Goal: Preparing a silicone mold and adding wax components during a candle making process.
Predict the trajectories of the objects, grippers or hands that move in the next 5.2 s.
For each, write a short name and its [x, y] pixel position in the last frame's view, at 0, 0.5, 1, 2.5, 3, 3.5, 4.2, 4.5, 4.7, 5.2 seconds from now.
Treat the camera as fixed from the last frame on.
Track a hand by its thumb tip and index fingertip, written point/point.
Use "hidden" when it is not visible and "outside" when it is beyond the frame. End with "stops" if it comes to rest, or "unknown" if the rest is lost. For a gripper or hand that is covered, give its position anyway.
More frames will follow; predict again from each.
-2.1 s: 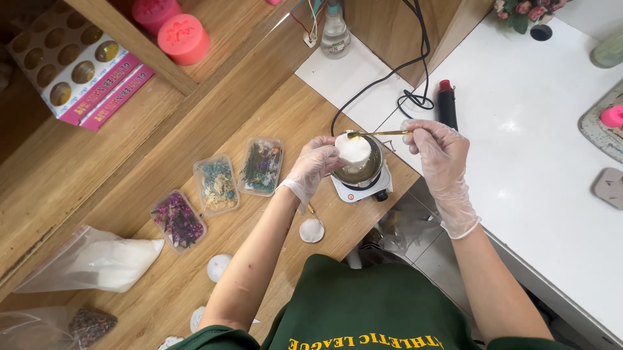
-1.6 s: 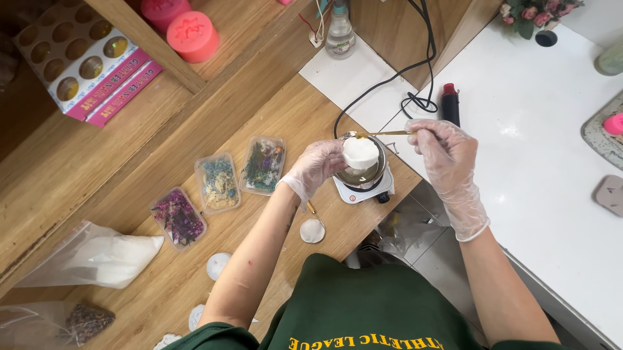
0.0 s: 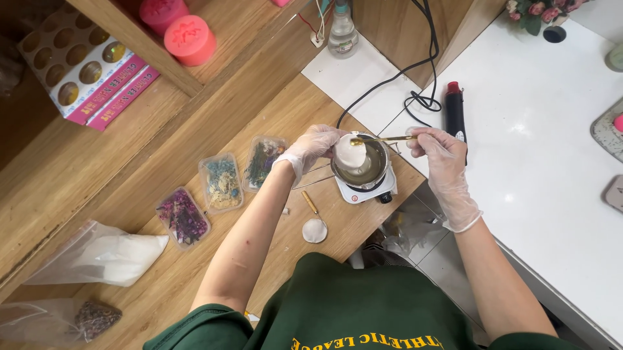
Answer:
long gold spoon: [384, 139] [394, 144] [383, 150] [381, 136] [376, 144] [388, 141] [400, 146] [386, 151] [383, 155] [388, 144]
right hand: [421, 136]/[412, 132] [434, 135]/[426, 135] [400, 149]/[393, 145] [415, 130]/[405, 127] [408, 139]/[398, 136] [423, 137]/[414, 135] [430, 144]/[422, 140] [403, 150]/[396, 146] [407, 151]/[400, 149] [425, 141]/[417, 139]

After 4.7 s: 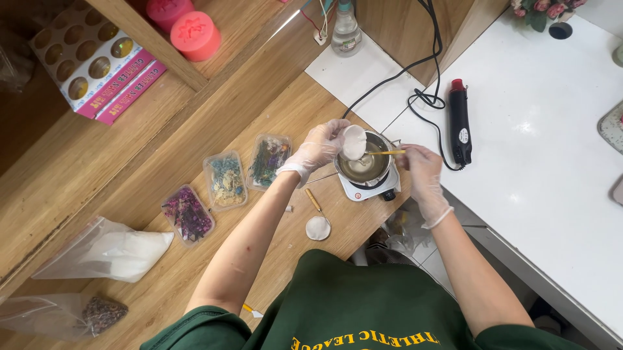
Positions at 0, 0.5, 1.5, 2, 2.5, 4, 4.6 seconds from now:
thick white round wax block: [353, 142] [350, 146] [356, 132] [355, 128] [358, 131] [334, 143] [357, 140]
long gold spoon: [384, 153] [389, 142] [379, 138] [388, 137] [397, 134] [382, 150] [379, 130]
left hand: [346, 136]/[350, 125] [343, 140]/[346, 135] [349, 140]/[350, 121] [345, 138]/[347, 117] [347, 137]/[349, 112] [323, 143]/[326, 129] [343, 146]/[356, 130]
right hand: [408, 149]/[401, 147] [426, 138]/[418, 136] [415, 134]/[404, 133] [424, 132]/[412, 130] [434, 132]/[427, 130] [412, 149]/[405, 147] [416, 129]/[405, 126]

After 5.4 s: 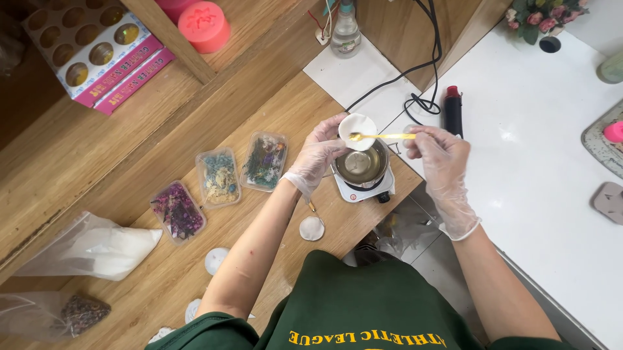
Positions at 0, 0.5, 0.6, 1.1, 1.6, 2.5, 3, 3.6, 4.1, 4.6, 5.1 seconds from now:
thick white round wax block: [357, 131] [353, 136] [352, 137] [358, 154] [358, 159] [342, 160] [351, 162] [354, 160] [351, 152] [352, 142] [354, 139]
long gold spoon: [384, 136] [382, 141] [385, 146] [388, 144] [384, 145] [384, 153] [386, 148] [381, 149] [388, 154] [389, 148] [384, 140]
left hand: [348, 143]/[347, 117] [349, 142]/[348, 121] [347, 143]/[346, 122] [343, 146]/[355, 142] [343, 149]/[355, 148] [328, 154]/[334, 150] [337, 152]/[343, 151] [340, 151]/[347, 148] [341, 149]/[344, 141] [343, 148]/[345, 127] [346, 147]/[344, 126]
right hand: [418, 134]/[411, 130] [421, 140]/[412, 139] [427, 145]/[418, 143] [427, 135]/[418, 135] [421, 133]/[412, 133] [414, 150]/[406, 148] [421, 145]/[414, 141] [415, 146]/[407, 143] [424, 153]/[415, 150] [426, 148]/[418, 146] [420, 140]/[411, 138]

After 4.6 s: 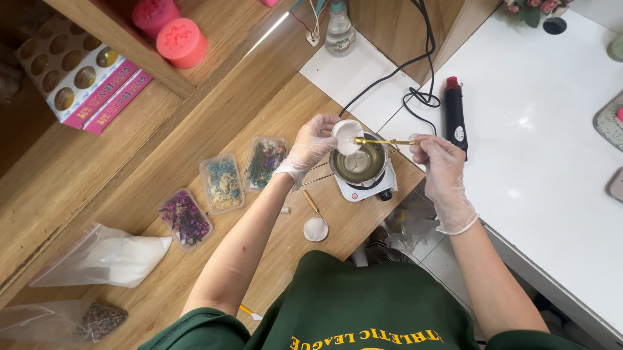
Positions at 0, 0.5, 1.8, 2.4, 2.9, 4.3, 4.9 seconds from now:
long gold spoon: [386, 142] [380, 134] [382, 128] [373, 138] [374, 132] [399, 123] [393, 151]
left hand: [339, 144]/[341, 121] [341, 143]/[339, 121] [339, 142]/[351, 132] [338, 140]/[343, 117] [339, 137]/[337, 113] [342, 134]/[345, 117] [339, 141]/[343, 128]
right hand: [424, 140]/[416, 139] [418, 133]/[408, 131] [417, 123]/[408, 121] [410, 131]/[399, 129] [409, 131]/[398, 128] [437, 129]/[429, 127] [421, 152]/[413, 149]

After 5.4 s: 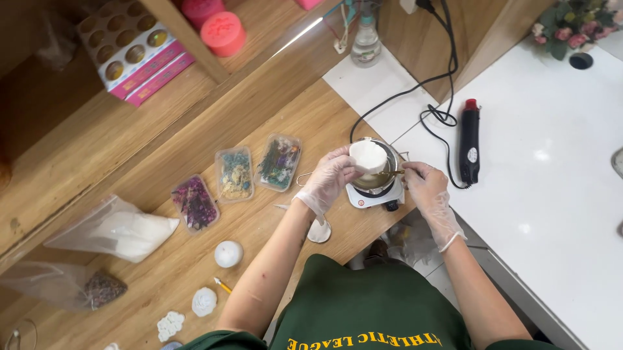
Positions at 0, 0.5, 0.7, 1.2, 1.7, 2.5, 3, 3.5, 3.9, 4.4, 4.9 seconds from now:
thick white round wax block: [368, 157] [335, 172] [297, 191] [311, 182] [365, 163] [364, 167] [368, 168] [366, 158] [365, 151] [331, 170] [241, 226]
thin off-white wax disc: [320, 231] [320, 231] [320, 231] [320, 231] [320, 231] [320, 231] [320, 231] [320, 231] [320, 231] [326, 229] [334, 225]
left hand: [354, 160]/[362, 148] [324, 182]/[326, 162] [288, 204]/[295, 179] [296, 183]/[298, 165] [359, 158]/[363, 147] [374, 155]/[376, 143] [372, 157]/[371, 153] [371, 155]/[372, 145] [361, 152]/[364, 134] [322, 178]/[336, 160] [222, 243]/[243, 204]
right hand: [408, 170]/[404, 167] [413, 168]/[428, 152] [396, 169]/[400, 158] [374, 197]/[374, 191] [431, 203]/[431, 199] [427, 203]/[427, 201] [426, 205]/[425, 203] [425, 207]/[426, 206] [359, 231]/[358, 225] [311, 233]/[312, 226] [340, 225]/[339, 213]

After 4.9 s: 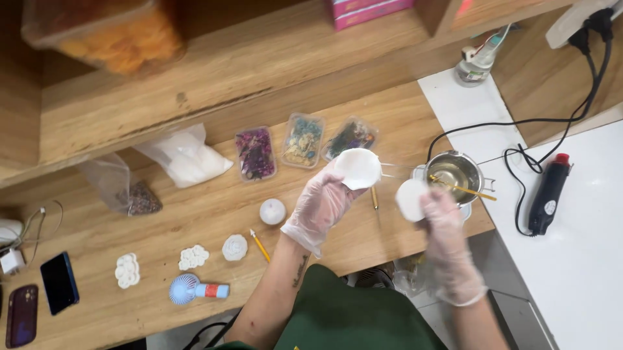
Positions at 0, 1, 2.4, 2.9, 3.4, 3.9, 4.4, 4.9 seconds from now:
thick white round wax block: [357, 168] [325, 190] [343, 215] [320, 238] stops
thin off-white wax disc: [412, 199] [337, 170] [343, 210] [320, 237] stops
left hand: [343, 176]/[357, 152] [300, 170]/[332, 158] [339, 218]/[341, 200] [319, 243]/[312, 230] [320, 252]/[320, 223] [320, 257]/[321, 225] [327, 259]/[321, 225] [317, 245]/[323, 223]
right hand: [425, 196]/[421, 189] [340, 150]/[352, 146] [349, 213]/[343, 197] [331, 239]/[332, 230] [327, 257]/[327, 227] stops

